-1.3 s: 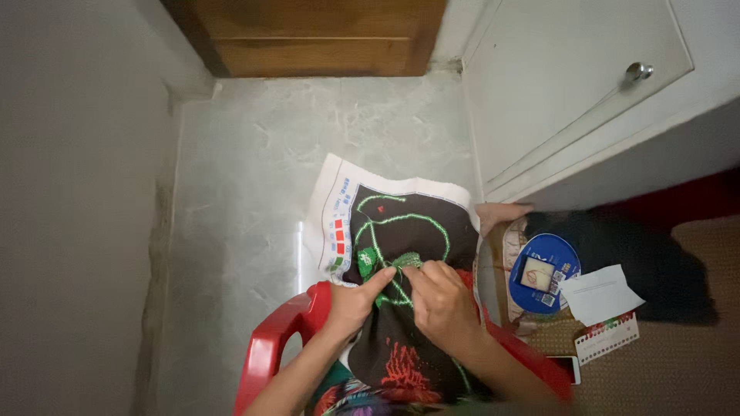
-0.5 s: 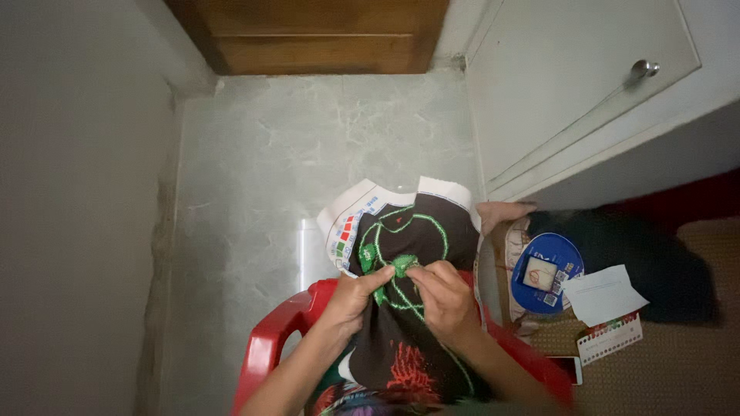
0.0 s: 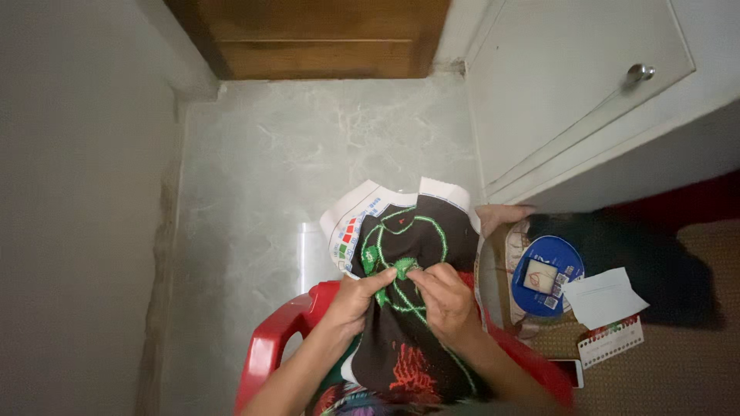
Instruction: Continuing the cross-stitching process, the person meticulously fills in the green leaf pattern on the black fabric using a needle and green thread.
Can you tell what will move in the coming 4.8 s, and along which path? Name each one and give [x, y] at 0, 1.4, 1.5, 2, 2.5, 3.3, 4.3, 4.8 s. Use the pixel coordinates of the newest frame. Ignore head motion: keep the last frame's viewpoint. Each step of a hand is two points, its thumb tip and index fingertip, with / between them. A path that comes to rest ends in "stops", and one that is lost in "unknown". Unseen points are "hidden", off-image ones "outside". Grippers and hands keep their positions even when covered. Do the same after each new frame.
needle with green thread: [406, 272] [397, 270] [391, 267] [388, 233] [459, 219] [416, 264] [404, 275] [404, 272]
left hand: [397, 275]/[392, 252] [401, 273]/[389, 245] [397, 270]/[387, 243] [398, 268]/[386, 241] [394, 265]/[379, 237] [396, 265]/[380, 237] [392, 269]/[370, 235] [390, 268]/[369, 235]
right hand: [420, 283]/[407, 273] [404, 272]/[397, 270] [397, 266]/[392, 269] [395, 232]/[393, 236] [506, 173]/[500, 168] [422, 271]/[419, 256] [412, 284]/[406, 273] [414, 282]/[406, 272]

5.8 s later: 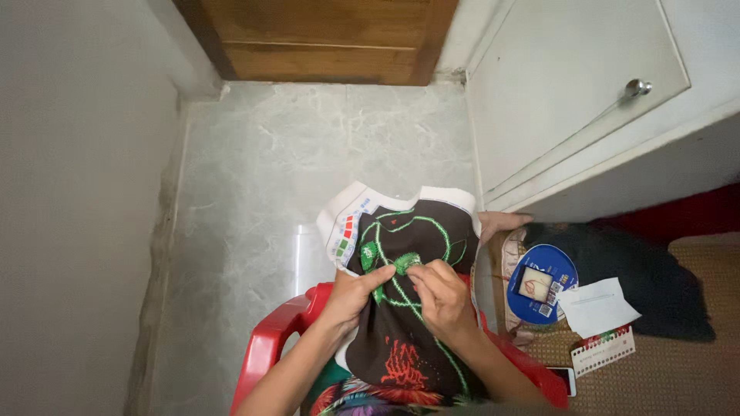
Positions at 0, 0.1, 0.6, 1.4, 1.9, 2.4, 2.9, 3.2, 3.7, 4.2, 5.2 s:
left hand: [395, 268]/[373, 232] [395, 269]/[378, 238] [397, 272]/[382, 240] stops
right hand: [417, 277]/[407, 271] [417, 278]/[408, 272] [419, 280]/[409, 272] [419, 281]/[409, 275] [419, 282]/[410, 277] [421, 282]/[409, 277] [417, 281]/[409, 276] [407, 278]/[412, 278] [403, 276]/[396, 269] [388, 274]/[390, 273] outside

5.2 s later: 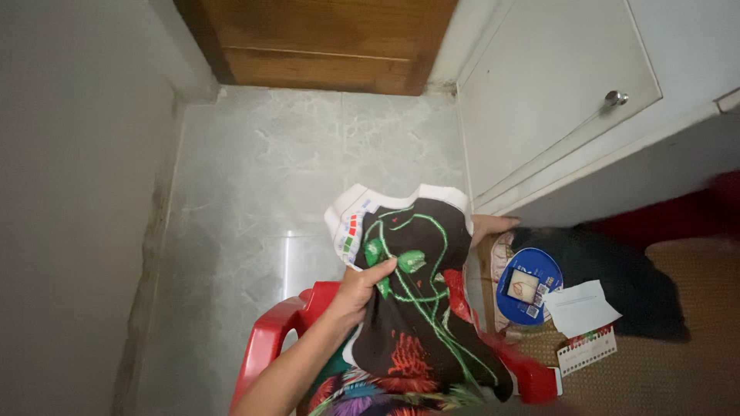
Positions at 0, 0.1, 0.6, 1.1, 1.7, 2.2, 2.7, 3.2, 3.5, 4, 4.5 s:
needle with green thread: hidden hidden [410, 252] [416, 275] [548, 245] [403, 275] [406, 265] [405, 263] [404, 264] [403, 262] [398, 259]
left hand: [399, 259]/[389, 238] [401, 260]/[385, 232] [389, 251]/[370, 240] [389, 263]/[374, 231] [393, 266]/[381, 234] [394, 267]/[383, 237] [393, 266]/[382, 235] [396, 265]/[387, 240] [395, 266]/[387, 240] [398, 265]/[389, 241] [392, 261]/[373, 232]
right hand: outside/[544, 409] [495, 336]/[491, 327] [405, 259]/[411, 251] [425, 284]/[417, 277] [563, 257]/[571, 244] [408, 277]/[410, 280] [418, 270]/[407, 265] [425, 266]/[409, 267] [424, 266]/[411, 272] [423, 267]/[407, 270] [403, 266]/[403, 267]

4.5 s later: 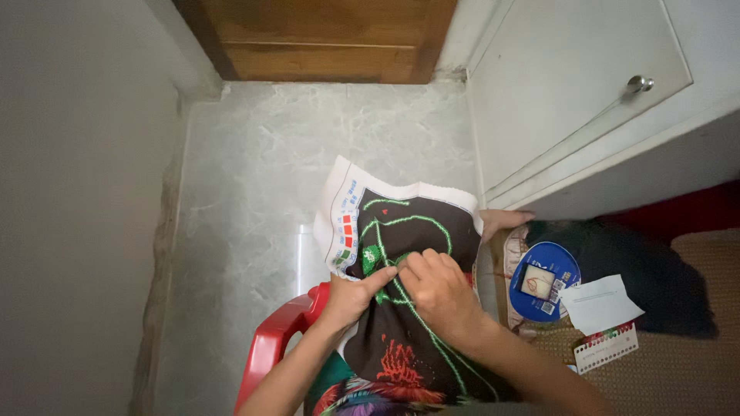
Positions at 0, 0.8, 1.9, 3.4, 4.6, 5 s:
black cross-stitch fabric with white border: [405, 287] [408, 287] [420, 293] [407, 289] stops
needle with green thread: [400, 265] [430, 267] [386, 318] [430, 252] stops
left hand: [393, 267]/[374, 237] [399, 266]/[386, 237] [421, 252]/[431, 237] [416, 255]/[425, 235] [419, 256]/[425, 244] [422, 256]/[425, 243]
right hand: [405, 273]/[406, 273] [422, 296]/[435, 271] [384, 329]/[387, 323] [452, 260]/[434, 251] [436, 259]/[424, 257] [437, 260]/[425, 258]

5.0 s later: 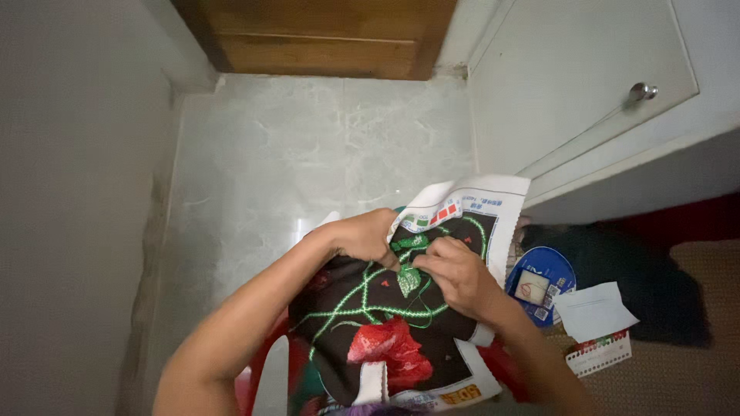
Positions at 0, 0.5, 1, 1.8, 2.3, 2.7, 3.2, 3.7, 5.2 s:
needle with green thread: [412, 262] [413, 262] [412, 267] [413, 273] stops
left hand: [407, 263]/[411, 249] [407, 268]/[407, 254] [405, 264]/[414, 251] [409, 275]/[424, 257] [409, 280]/[434, 250] [405, 287]/[432, 238] [406, 275]/[435, 231] [406, 281]/[430, 233] [410, 281]/[439, 245]
right hand: [423, 267]/[411, 265] [421, 270]/[414, 269] [420, 270]/[413, 270] [423, 277]/[408, 272] [422, 279]/[410, 275] [426, 278]/[412, 277] [424, 277]/[410, 277] [426, 280]/[413, 277] [427, 285]/[414, 280]

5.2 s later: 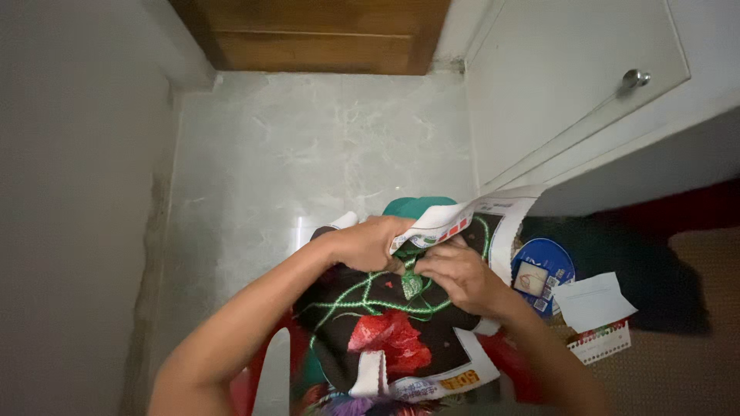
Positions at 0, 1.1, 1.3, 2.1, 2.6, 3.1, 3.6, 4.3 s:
black cross-stitch fabric with white border: [400, 298] [402, 298] [400, 293] [401, 286] [400, 285] [403, 283] [403, 284] [398, 268]
needle with green thread: [414, 267] [415, 265] [419, 260] [409, 250] [387, 276] hidden hidden [493, 237]
left hand: [407, 270]/[436, 235] [416, 259]/[426, 242] [416, 255]/[422, 242] [411, 247]/[417, 227] [412, 246]/[416, 222] [416, 245]/[421, 220] [416, 247]/[414, 219] [334, 312]/[301, 270]
right hand: [424, 274]/[411, 270] [419, 270]/[414, 266] [424, 266]/[419, 261] [393, 270]/[401, 267] [390, 289]/[386, 276] [400, 409]/[408, 404] unknown

